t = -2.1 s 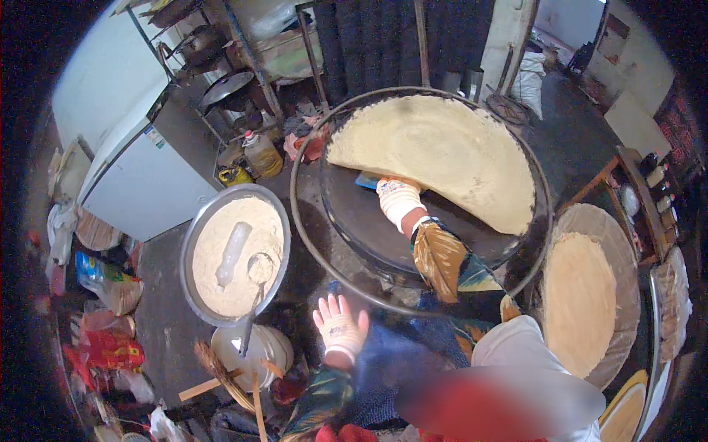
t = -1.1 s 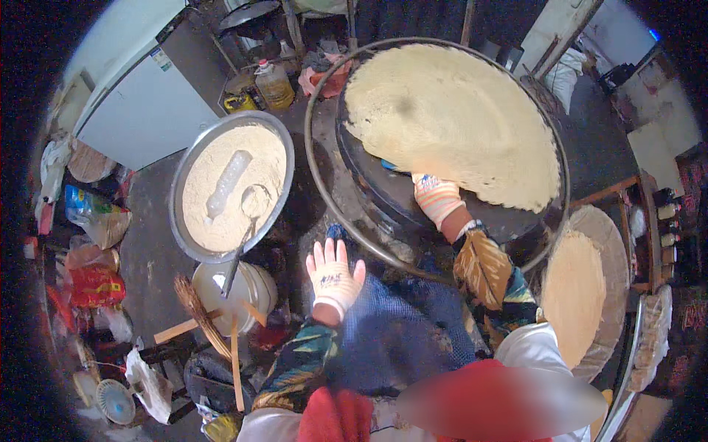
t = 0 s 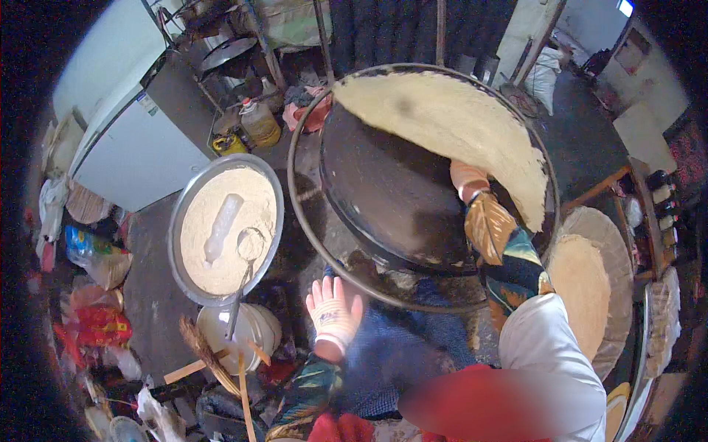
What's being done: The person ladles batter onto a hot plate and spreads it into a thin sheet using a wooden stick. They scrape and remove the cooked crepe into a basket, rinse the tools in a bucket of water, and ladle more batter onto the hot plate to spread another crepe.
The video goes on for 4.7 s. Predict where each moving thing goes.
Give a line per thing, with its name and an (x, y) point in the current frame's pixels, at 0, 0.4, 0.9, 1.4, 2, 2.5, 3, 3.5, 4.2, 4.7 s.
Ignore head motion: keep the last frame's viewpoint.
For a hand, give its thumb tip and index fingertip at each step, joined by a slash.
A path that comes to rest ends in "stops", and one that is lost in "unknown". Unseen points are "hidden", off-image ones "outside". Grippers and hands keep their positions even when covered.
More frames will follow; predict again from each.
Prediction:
large thin crepe: (459, 127) (466, 179) (466, 179) (466, 179) (466, 179) (466, 179) (452, 186) (499, 185) (576, 387) (597, 402)
blue scraper: (480, 276) (537, 350) (552, 434) outside outside outside outside outside outside hidden
round rotating griddle with ring handle: (431, 175) (431, 175) (431, 175) (431, 175) (431, 175) (447, 193) (444, 194) (458, 197) (468, 197) (441, 212)
left hand: (358, 301)/(337, 279) (366, 300)/(349, 279) (360, 310)/(343, 287) (369, 323)/(351, 299) (363, 321)/(342, 295) (344, 279)/(352, 262) (426, 320)/(408, 321) (431, 313)/(413, 313) (401, 312)/(392, 303) (499, 392)/(489, 393)
right hand: (448, 162)/(448, 148) (507, 354)/(508, 343) (530, 438)/(538, 439) (519, 385)/(525, 377) (466, 368)/(468, 354) (534, 253)/(521, 258) (543, 205)/(534, 210) (586, 199)/(579, 199) (595, 435)/(591, 434) (532, 366)/(528, 365)

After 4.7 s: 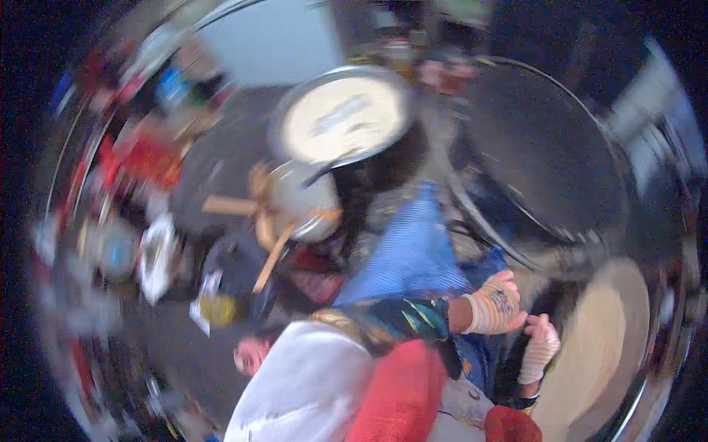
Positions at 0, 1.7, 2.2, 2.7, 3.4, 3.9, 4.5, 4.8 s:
glass mug of tea: (219, 309) (232, 308) (216, 334) (282, 397) (304, 433) hidden hidden hidden
left hand: (513, 318)/(504, 315) (208, 309)/(211, 307) (194, 328)/(188, 322) (228, 334)/(227, 321) (256, 385)/(253, 350) (263, 392)/(243, 351) (231, 400)/(205, 368) (205, 364)/(197, 344)
right hand: (540, 320)/(536, 321) (443, 250)/(445, 251) (398, 231)/(395, 234) (460, 278)/(461, 266) (448, 270)/(449, 272) (445, 269)/(446, 272) (452, 268)/(451, 270) (455, 270)/(454, 271)

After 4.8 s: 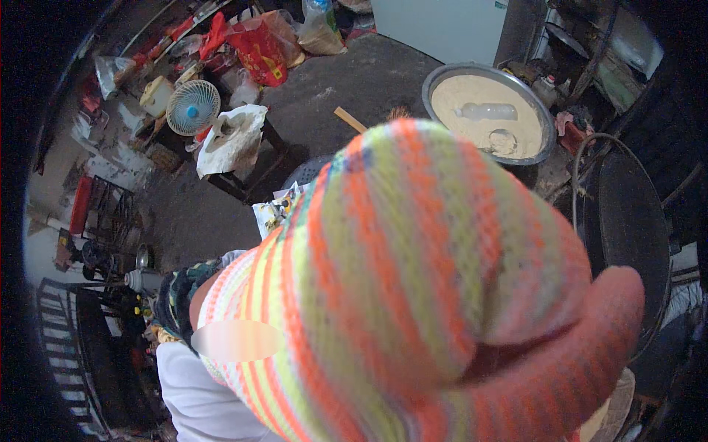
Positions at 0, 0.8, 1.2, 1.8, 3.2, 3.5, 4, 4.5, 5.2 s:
glass mug of tea: hidden (311, 244) (302, 231) (310, 223) stops
long curved wooden spreader stick: (456, 189) (456, 189) (447, 186) (499, 192) (464, 183) (465, 184) (467, 187) (480, 197) (481, 190)
straw scrub brush: (398, 113) (398, 113) (398, 113) (398, 113) (428, 129) (442, 171) (437, 164) (429, 159) (438, 170)
left hand: (482, 293)/(445, 256) (279, 219)/(276, 209) (266, 221)/(279, 230) (251, 246)/(243, 239) (418, 177)/(397, 147) (439, 246)/(430, 203) (432, 221)/(426, 182) (429, 210)/(424, 174) (428, 230)/(424, 190)
right hand: (517, 308)/(516, 308) (518, 223)/(519, 213) (463, 207)/(463, 206) (550, 233)/(543, 237) (472, 200)/(474, 203) (463, 194)/(466, 197) (488, 214)/(490, 213) (517, 234)/(519, 243) (513, 234)/(518, 232)

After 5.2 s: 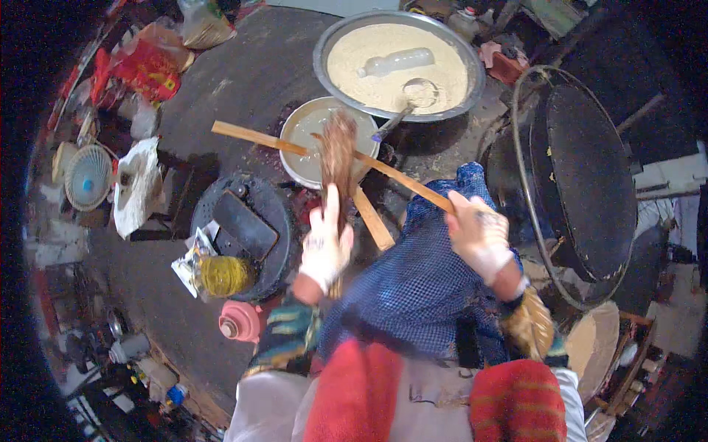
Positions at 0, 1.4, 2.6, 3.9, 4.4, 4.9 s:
long curved wooden spreader stick: (398, 177) (120, 233) (146, 218) (144, 211) (137, 220) (135, 225)
straw scrub brush: (336, 171) (317, 145) stops
flat wooden stick: (373, 219) (364, 200) (382, 194) stops
left hand: (350, 231)/(332, 188) (147, 270)/(148, 261) (162, 232)/(163, 231) (165, 237)/(168, 234) (149, 253)/(155, 257) (149, 257)/(150, 255)
right hand: (450, 215)/(456, 211) (408, 243)/(402, 217) (429, 240)/(428, 245) (430, 240)/(430, 248) (432, 240)/(427, 242) (432, 241)/(427, 235)

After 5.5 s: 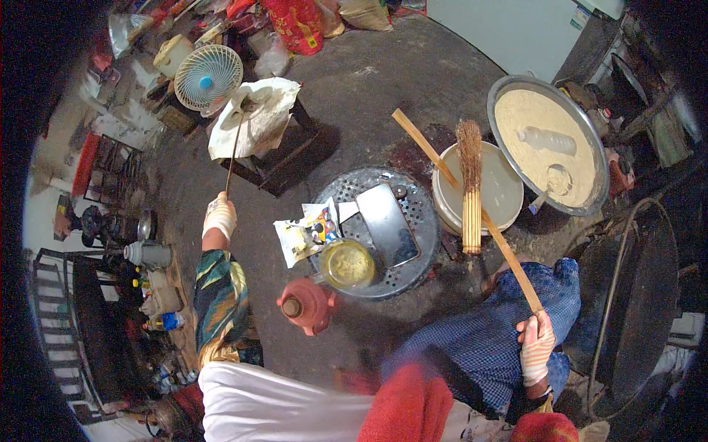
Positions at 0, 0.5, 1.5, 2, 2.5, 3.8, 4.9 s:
long curved wooden spreader stick: (234, 152) (233, 152) (265, 89) (644, 314) outside (618, 363) (619, 371)
flat wooden stick: (513, 263) (512, 262) (514, 265) (543, 279) stops
metal ladle: (547, 193) (547, 193) (547, 193) (547, 193) hidden (568, 199) (579, 204)
left hand: (230, 194)/(229, 201) (226, 189)/(225, 195) (261, 201)/(270, 199) (610, 341)/(620, 322) (587, 275)/(596, 264) (560, 216)/(556, 217) (569, 227)/(570, 212)
right hand: (533, 318)/(531, 309) (533, 315)/(528, 313) (543, 325)/(535, 318) (585, 366)/(579, 362) outside (558, 405)/(546, 406) (559, 410)/(550, 408)

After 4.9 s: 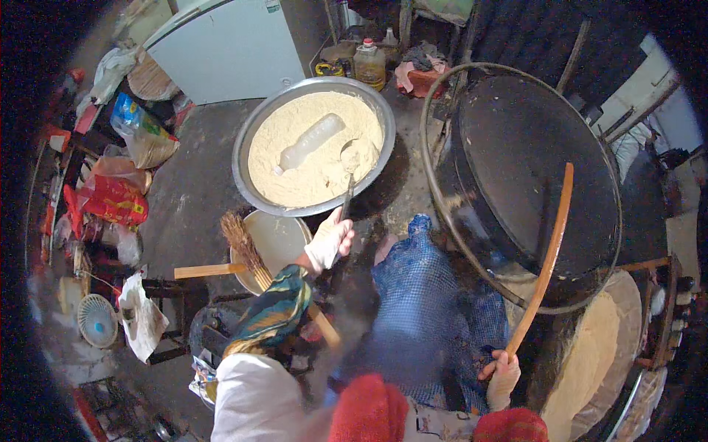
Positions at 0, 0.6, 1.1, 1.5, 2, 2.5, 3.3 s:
long curved wooden spreader stick: (550, 263) (490, 233) (543, 176) (589, 224) (597, 231) (541, 264) (563, 244)
metal ladle: (350, 190) (294, 218) (338, 155) (531, 225) (540, 227) (383, 175) (347, 246)
left hand: (351, 224)/(348, 206) (283, 237)/(284, 245) (302, 201)/(317, 209) (468, 261)/(498, 243) (465, 259)/(499, 244) (382, 235)/(364, 205) (496, 297)/(499, 281)
right hand: (506, 353)/(498, 355) (473, 329)/(468, 331) (490, 259)/(487, 261) (548, 279)/(544, 280) (559, 277)/(560, 274) (544, 328)/(552, 324) (555, 304)/(556, 308)

